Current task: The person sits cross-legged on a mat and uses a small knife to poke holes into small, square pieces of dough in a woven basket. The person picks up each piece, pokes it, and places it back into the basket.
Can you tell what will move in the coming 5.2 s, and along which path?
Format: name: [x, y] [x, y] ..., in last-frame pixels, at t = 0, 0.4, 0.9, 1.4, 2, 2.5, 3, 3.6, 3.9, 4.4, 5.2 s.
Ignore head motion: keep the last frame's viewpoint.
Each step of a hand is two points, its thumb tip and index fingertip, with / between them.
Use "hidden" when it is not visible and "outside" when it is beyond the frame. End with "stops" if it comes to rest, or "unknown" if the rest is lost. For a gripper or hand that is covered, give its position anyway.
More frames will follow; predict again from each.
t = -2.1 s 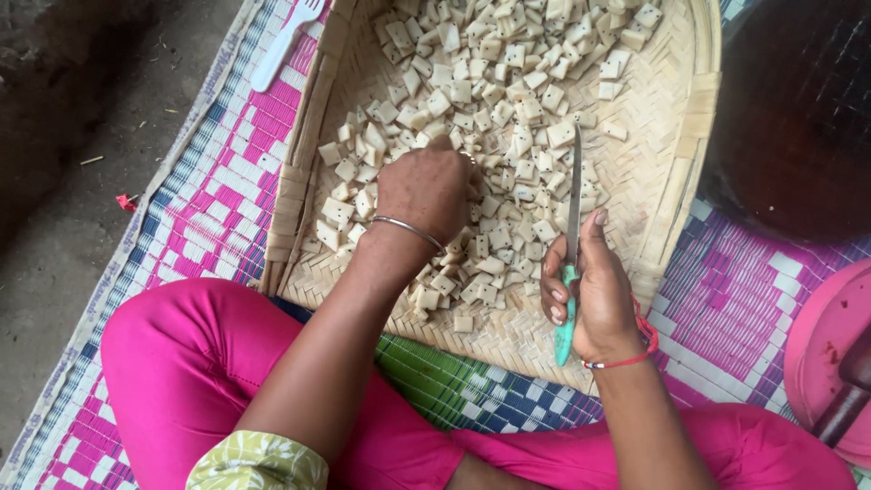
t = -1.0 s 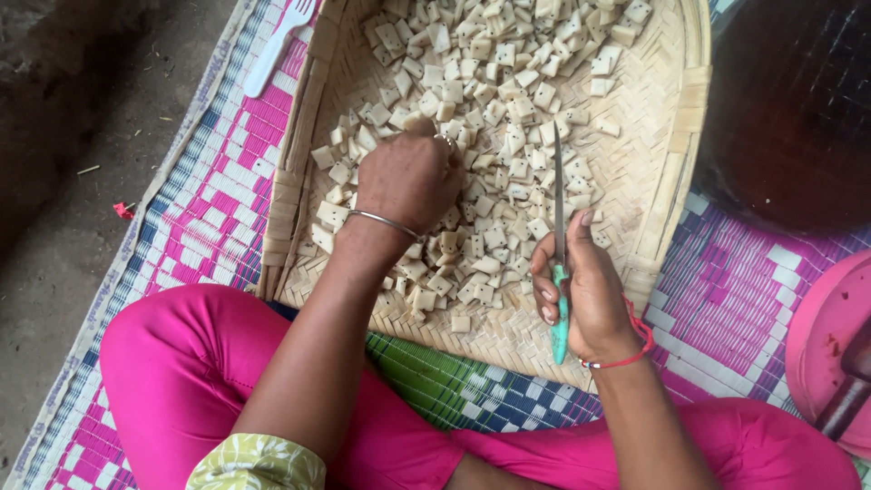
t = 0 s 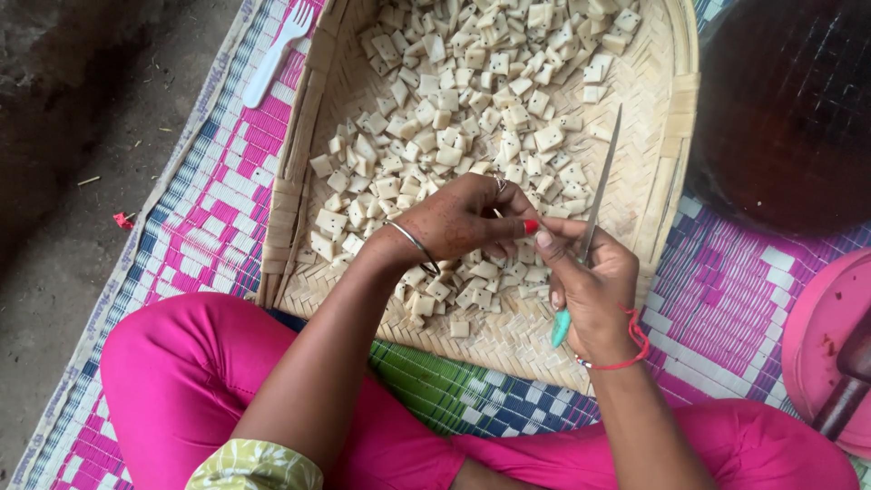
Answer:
small knife with teal handle: [591, 229] [601, 228] [549, 281] [421, 309] [402, 302] [372, 277] [369, 281] [469, 269] [500, 266] [500, 295] [476, 312]
small square dough piece: [536, 223] [525, 207] [495, 250] [397, 273] [383, 266] [360, 241] hidden hidden hidden hidden hidden
left hand: [532, 228]/[531, 232] [536, 230]/[537, 196] [474, 261]/[471, 238] [385, 282]/[401, 268] [377, 274]/[390, 258] [345, 244]/[353, 224] [303, 233]/[307, 205] [305, 228]/[308, 193] [307, 219]/[316, 180] [352, 229]/[342, 201] [404, 240]/[398, 226]
right hand: [540, 237]/[540, 225] [557, 229]/[552, 223] [517, 268]/[510, 263] [407, 281]/[401, 313] [395, 270]/[411, 317] [374, 242]/[374, 297] [375, 226]/[352, 279] [477, 235]/[434, 253] [482, 270]/[475, 243] [484, 294]/[474, 276] [458, 299]/[452, 307]

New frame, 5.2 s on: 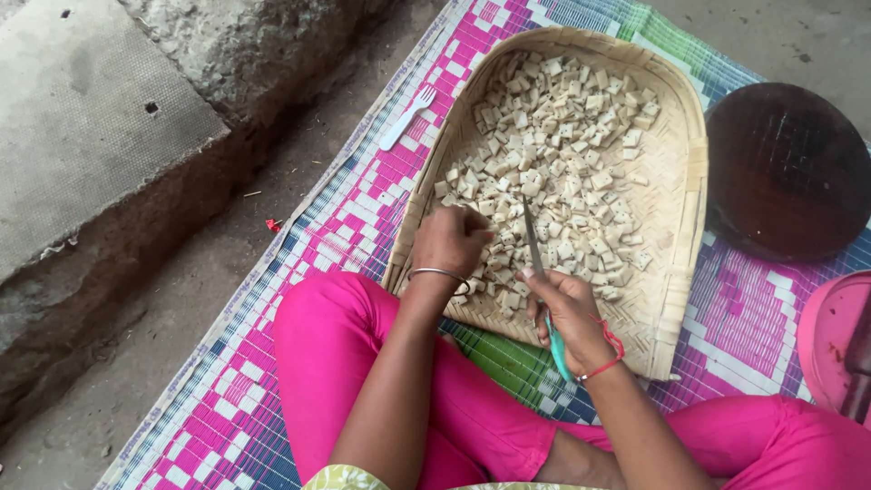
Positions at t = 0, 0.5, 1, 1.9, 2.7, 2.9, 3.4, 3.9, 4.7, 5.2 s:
small knife with teal handle: [540, 286] [532, 278] [519, 266] [527, 273] [531, 272] [540, 283] [542, 281] [535, 281] [549, 267] [580, 265]
small square dough piece: hidden [522, 233] [516, 229] [526, 240] [529, 248] [536, 245] [537, 239] [460, 220] hidden hidden
left hand: [488, 236]/[482, 229] [513, 234]/[517, 224] [510, 230]/[510, 226] [520, 239]/[516, 237] [525, 245]/[525, 241] [530, 243]/[531, 239] [529, 239]/[533, 232] [474, 221]/[469, 204] [441, 237]/[431, 230] [447, 226]/[440, 220]
right hand: [528, 273]/[520, 288] [530, 246]/[520, 289] [524, 236]/[509, 280] [526, 250]/[499, 269] [528, 256]/[517, 289] [535, 251]/[521, 285] [551, 241]/[534, 283] [542, 244]/[519, 281] [525, 273]/[531, 243] [557, 269]/[562, 244]

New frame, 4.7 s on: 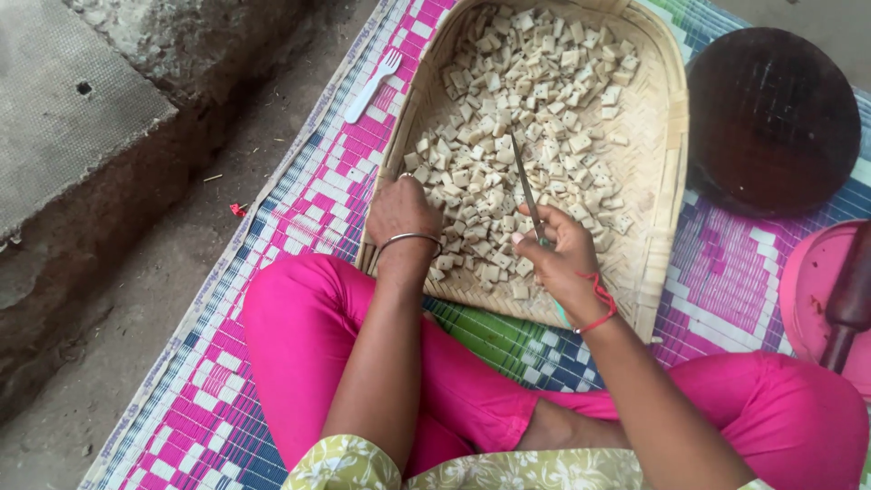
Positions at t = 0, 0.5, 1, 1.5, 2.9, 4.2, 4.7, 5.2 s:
small knife with teal handle: [540, 234] [573, 229] [585, 218] [576, 224] [570, 219] [542, 228] stops
left hand: [425, 206]/[414, 199] [431, 194]/[422, 188] [449, 169]/[427, 144] [427, 186]/[423, 179] [544, 228]/[545, 218] [525, 220]/[527, 211] [526, 223]/[528, 216] [521, 228]/[524, 215]
right hand: [515, 241]/[521, 208] [549, 235]/[554, 207] [577, 235]/[577, 193] [568, 239]/[564, 201] [542, 225]/[549, 204] [552, 206]/[522, 232] [540, 210]/[518, 246] [545, 207]/[543, 259]

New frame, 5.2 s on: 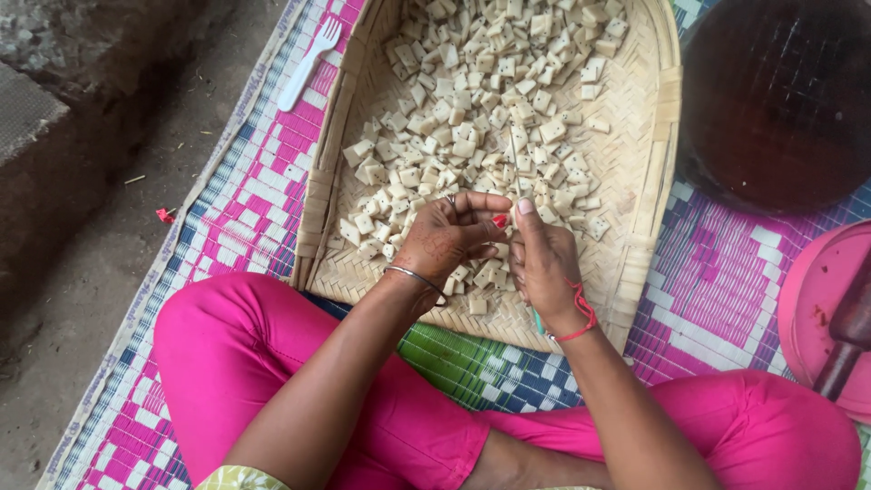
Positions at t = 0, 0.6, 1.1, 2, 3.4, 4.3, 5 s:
small knife with teal handle: [524, 229] [535, 229] [545, 224] [557, 226] [551, 220] [578, 218] [580, 215]
small square dough piece: hidden hidden hidden [511, 143] [546, 181] hidden hidden
left hand: [499, 225]/[504, 208] [392, 142]/[387, 131] [483, 143]/[465, 136] [502, 142]/[509, 138] [544, 178]/[535, 165] [490, 127]/[483, 143] [496, 128]/[487, 122]
right hand: [527, 202]/[524, 261] [549, 196]/[529, 256] [522, 213]/[539, 257] [527, 211]/[531, 232] [555, 192]/[548, 237] [591, 192]/[561, 216] [594, 192]/[564, 217]

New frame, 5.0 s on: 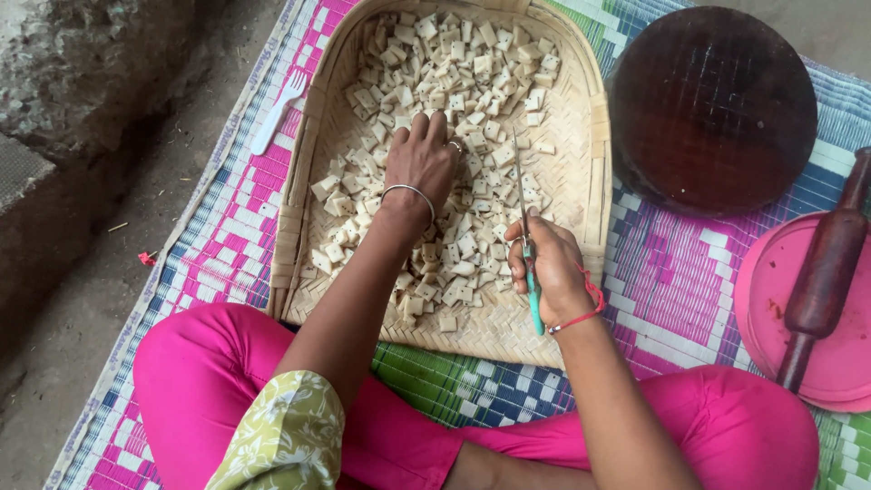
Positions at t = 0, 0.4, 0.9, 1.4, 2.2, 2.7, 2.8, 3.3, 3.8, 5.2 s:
small knife with teal handle: [525, 235] [525, 236] [521, 233] [492, 234] [474, 260] [471, 260] [468, 259] [538, 247] [584, 257] [575, 263]
small square dough piece: hidden hidden [458, 156] [486, 204] [465, 217] [325, 231] hidden hidden hidden hidden
left hand: [446, 163]/[439, 159] [450, 157]/[446, 149] [462, 162]/[456, 159] [476, 210]/[480, 205] [460, 225]/[458, 213] [338, 241]/[329, 224] [357, 260]/[334, 245] [468, 328]/[485, 285] [396, 250]/[342, 212] [438, 218]/[408, 186]
right hand: [534, 214]/[511, 238] [534, 209]/[511, 240] [515, 209]/[504, 237] [496, 207]/[474, 246] [473, 223]/[449, 244] [482, 222]/[457, 265] [468, 228]/[455, 266] [509, 259]/[525, 254] [561, 264]/[574, 256] [552, 276]/[565, 268]

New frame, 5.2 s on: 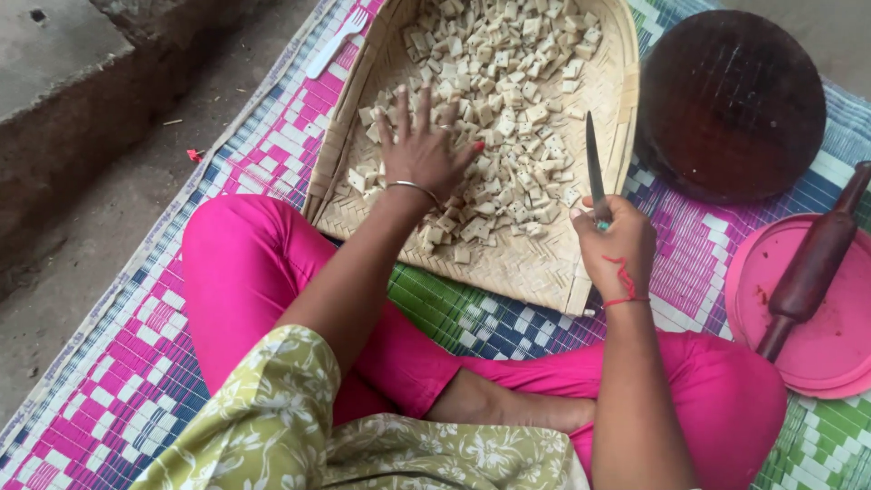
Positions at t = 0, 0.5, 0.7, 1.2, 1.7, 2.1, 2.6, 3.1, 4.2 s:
small knife with teal handle: [600, 207] [596, 201] [605, 196] [610, 197] [611, 200] [612, 197] [612, 201] [600, 208] [557, 215]
left hand: [483, 148]/[458, 118] [563, 255]/[565, 208] [565, 243]/[574, 220] [550, 243]/[541, 192] [517, 192]/[492, 149] [542, 261]/[544, 202] [397, 197]/[398, 196] [468, 242]/[495, 205] [468, 187]/[462, 182]
right hand: [577, 216]/[589, 211] [573, 206]/[582, 199] [581, 199]/[590, 196] [586, 199]/[596, 201] [587, 199]/[594, 198] [588, 200]/[596, 201] [588, 203]/[597, 205] [578, 207]/[588, 215] [594, 205]/[614, 181]

